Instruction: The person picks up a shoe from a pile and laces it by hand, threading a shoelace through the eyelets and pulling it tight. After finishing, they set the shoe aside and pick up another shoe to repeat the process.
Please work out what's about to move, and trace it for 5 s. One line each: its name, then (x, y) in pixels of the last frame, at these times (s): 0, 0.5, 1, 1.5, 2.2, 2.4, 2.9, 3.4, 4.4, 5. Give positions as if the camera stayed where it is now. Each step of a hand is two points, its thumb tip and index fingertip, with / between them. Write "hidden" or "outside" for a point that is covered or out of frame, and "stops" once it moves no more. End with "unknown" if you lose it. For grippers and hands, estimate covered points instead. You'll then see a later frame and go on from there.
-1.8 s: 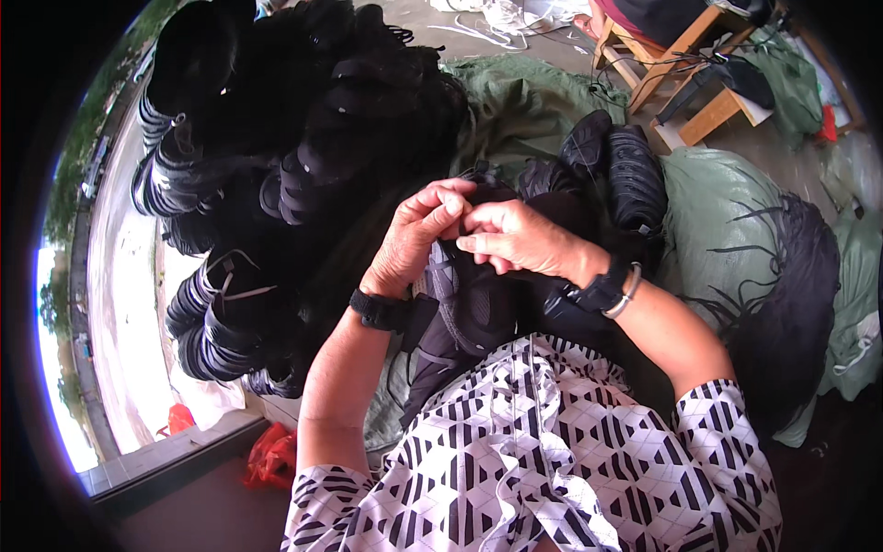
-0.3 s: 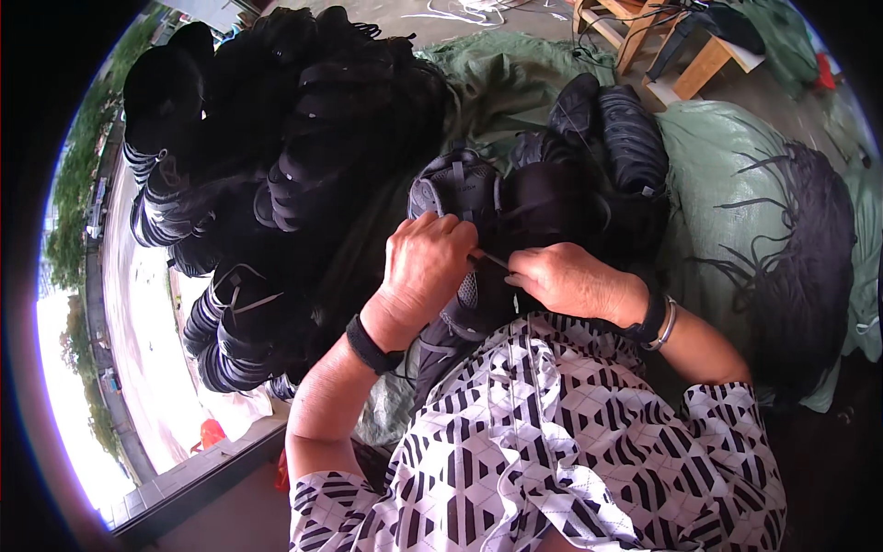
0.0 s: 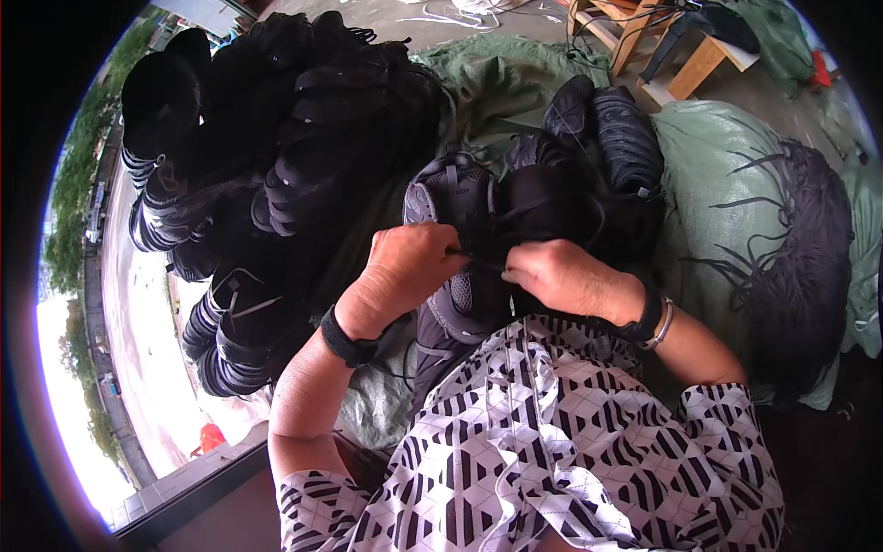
black sneaker upper: (462, 251) (454, 254) (449, 248) (445, 255) (445, 255) (445, 255) (445, 255) (445, 255) (438, 257) (421, 230)
flat black shoelace: (486, 262) (483, 220) (502, 222) (473, 246) (455, 227) (443, 235) (449, 241) (452, 240) (462, 242) (457, 217)
left hand: (449, 255)/(441, 247) (438, 247)/(432, 261) (438, 240)/(416, 236) (420, 262)/(408, 273) (246, 215)/(249, 202) (198, 256)/(202, 251) (223, 270)/(235, 276) (347, 248)/(358, 245) (418, 246)/(427, 260) (426, 227)/(418, 228)
right hand: (512, 278)/(521, 272) (517, 163)/(518, 180) (646, 162)/(639, 170) (515, 263)/(513, 278) (518, 254)/(519, 244) (487, 211)/(490, 215) (539, 246)/(538, 249) (542, 193)/(531, 176) (502, 228)/(506, 225) (507, 213)/(501, 206)

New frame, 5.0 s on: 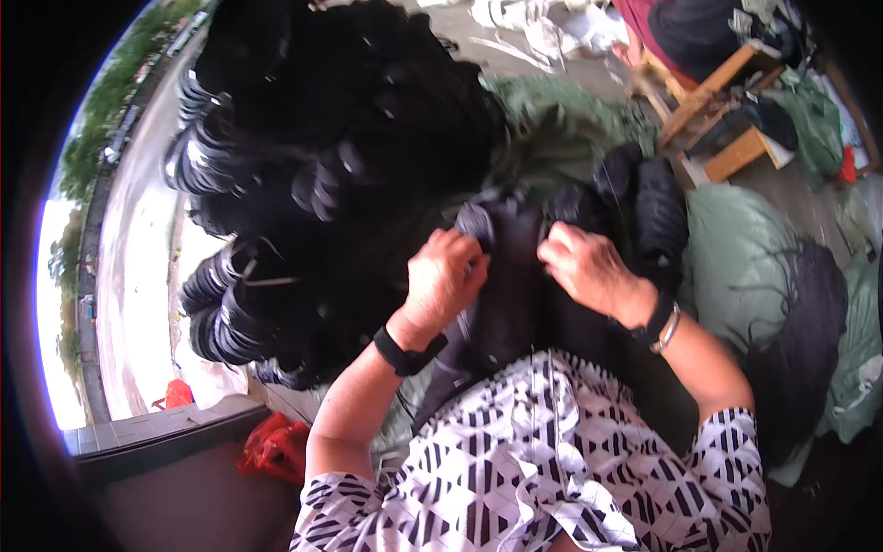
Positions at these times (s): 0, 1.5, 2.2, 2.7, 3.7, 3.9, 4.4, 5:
black sneaker upper: (499, 265) (511, 294) (518, 301) (513, 288) (517, 288) (498, 293) (516, 302) (494, 283)
flat black shoelace: (510, 258) (534, 252) (536, 266) (537, 277) (535, 272) (535, 281) (568, 279) (529, 276)
left hand: (480, 260)/(474, 259) (521, 229)/(521, 230) (520, 258)/(520, 249) (489, 258)/(491, 252) (508, 260)/(519, 241) (496, 271)/(504, 262) (533, 266)/(530, 259) (593, 365)/(604, 353)
right hand: (554, 266)/(551, 258) (544, 273)/(542, 265) (613, 185)/(614, 197) (568, 244)/(557, 246) (564, 245)/(553, 245) (574, 240)/(559, 238) (583, 229)/(582, 228) (536, 252)/(539, 254)

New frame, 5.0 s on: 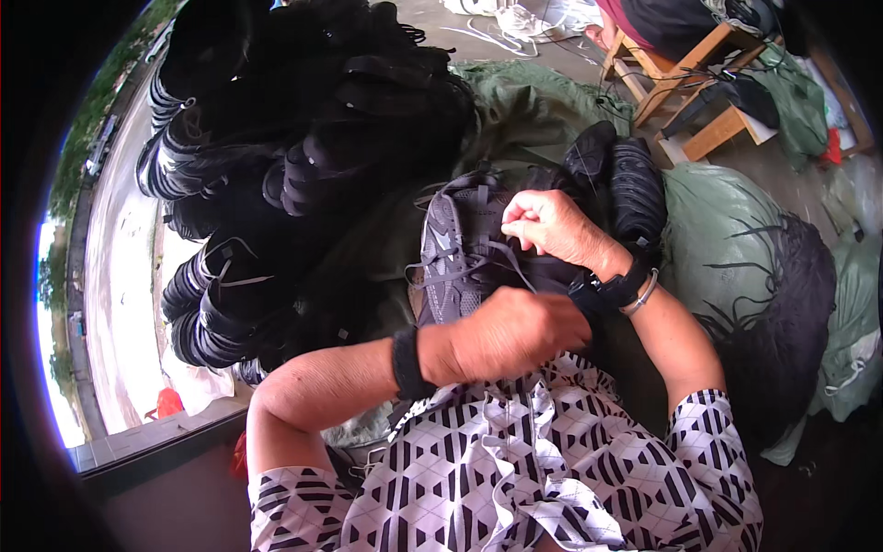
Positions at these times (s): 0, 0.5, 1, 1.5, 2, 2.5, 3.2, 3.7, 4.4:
black sneaker upper: (462, 262) (475, 266) (476, 271) (480, 276) (494, 274) (479, 273) (471, 268) stops
flat black shoelace: (497, 253) (480, 236) (485, 243) (493, 240) (507, 234) (486, 249) (476, 247) (491, 249) (480, 241)
left hand: (570, 348)/(582, 334) (462, 235)/(456, 229) (464, 242)/(459, 239) (474, 246)/(466, 239) (491, 243)/(486, 235) (466, 244)/(471, 235) (426, 237)/(426, 242) (445, 290)/(455, 310) (205, 245)/(215, 235)
right hand: (505, 227)/(509, 229) (510, 229)/(508, 230) (499, 237)/(505, 231) (506, 231)/(506, 225) (503, 225)/(505, 238) (496, 224)/(494, 228) (501, 253)/(526, 263) (537, 260)/(544, 263) (725, 205)/(723, 234)

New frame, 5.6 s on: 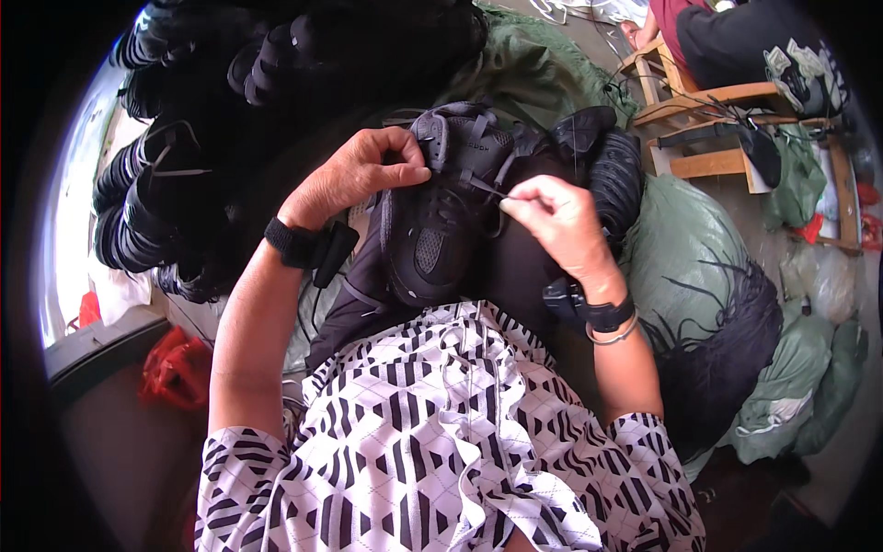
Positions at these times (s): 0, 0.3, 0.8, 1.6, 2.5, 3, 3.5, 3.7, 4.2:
flat black shoelace: (469, 182) (484, 183) (457, 185) (448, 179) (471, 185) (462, 182) stops
left hand: (423, 177)/(418, 171) (417, 174)/(399, 159) (371, 137)/(379, 135) (276, 135)/(286, 127) (401, 187)/(410, 188) (402, 184)/(403, 202) (420, 168)/(419, 190) (424, 167)/(422, 189) (431, 161)/(418, 155)
right hand: (521, 196)/(521, 193) (588, 213)/(586, 210) (506, 228)/(512, 221) (536, 228)/(537, 230) (509, 193)/(511, 191) (501, 189)/(503, 191) (503, 191)/(512, 197) (508, 191)/(513, 196) (508, 192)/(507, 187)

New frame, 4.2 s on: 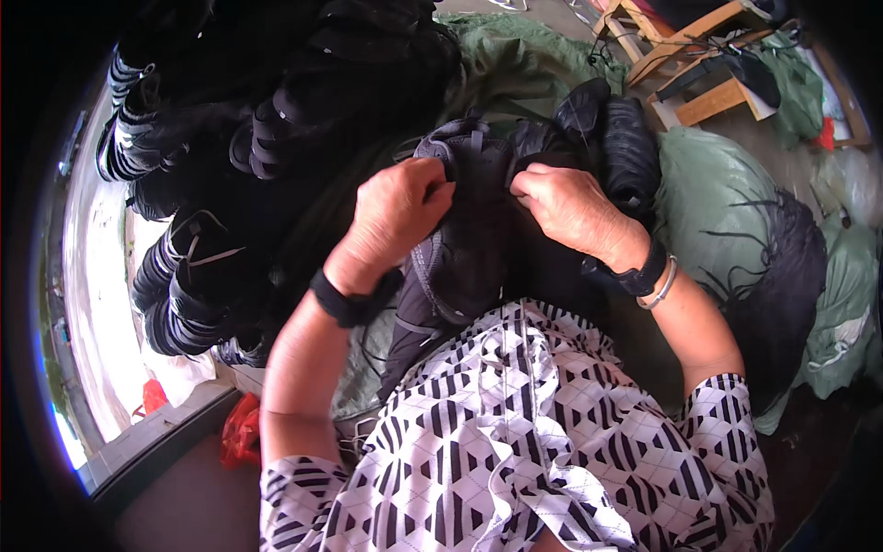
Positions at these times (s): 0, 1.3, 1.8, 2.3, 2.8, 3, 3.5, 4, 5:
black sneaker upper: (462, 224) (470, 224) (497, 221) (515, 232) (498, 246) (473, 216) (466, 230) (467, 222) (469, 229)
flat black shoelace: (483, 196) (506, 182) (548, 170) (583, 137) (630, 158) (592, 139) (592, 167) (587, 158) (507, 201)
left hand: (446, 189)/(433, 186) (480, 191)/(495, 182) (526, 206)/(524, 194) (527, 222)/(514, 211) (516, 225)/(510, 220) (494, 186)/(508, 160) (446, 134)/(471, 123) (465, 176)/(483, 160) (494, 199)/(492, 191)
right hand: (526, 197)/(524, 193) (523, 199)/(519, 199) (558, 153)/(563, 159) (663, 29)/(651, 18) (775, 75)/(763, 65) (733, 44)/(715, 25) (817, 77)/(807, 57) unknown

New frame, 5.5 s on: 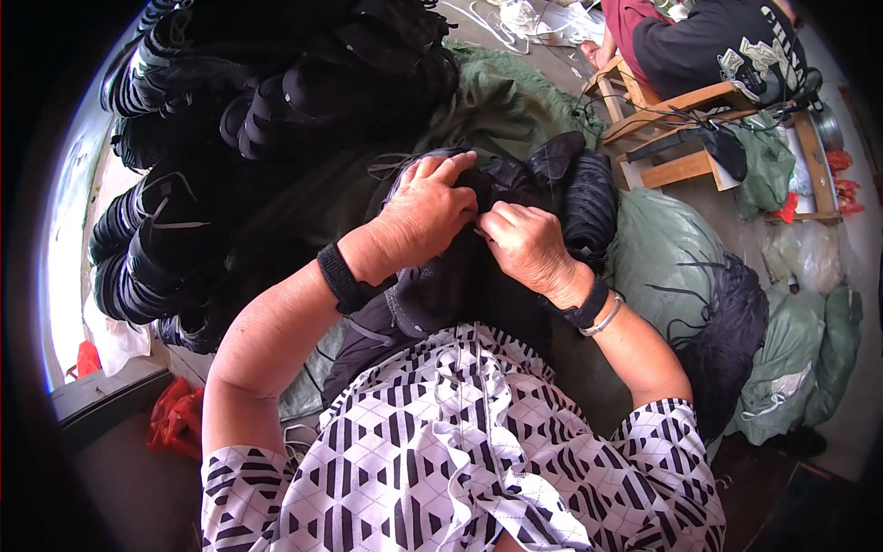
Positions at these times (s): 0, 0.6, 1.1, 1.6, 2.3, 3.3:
flat black shoelace: (476, 224) (548, 141) (566, 196) (436, 219) (467, 210) (516, 190)
left hand: (465, 220)/(467, 208) (468, 233)/(469, 228) (419, 202)/(446, 171) (406, 217)/(413, 197) (432, 221)/(429, 209) (409, 202)/(419, 194)
right hand: (488, 229)/(494, 230) (668, 64)/(651, 49) (794, 131)/(774, 122) (452, 193)/(445, 193) (487, 198)/(495, 204) (718, 180)/(720, 188)

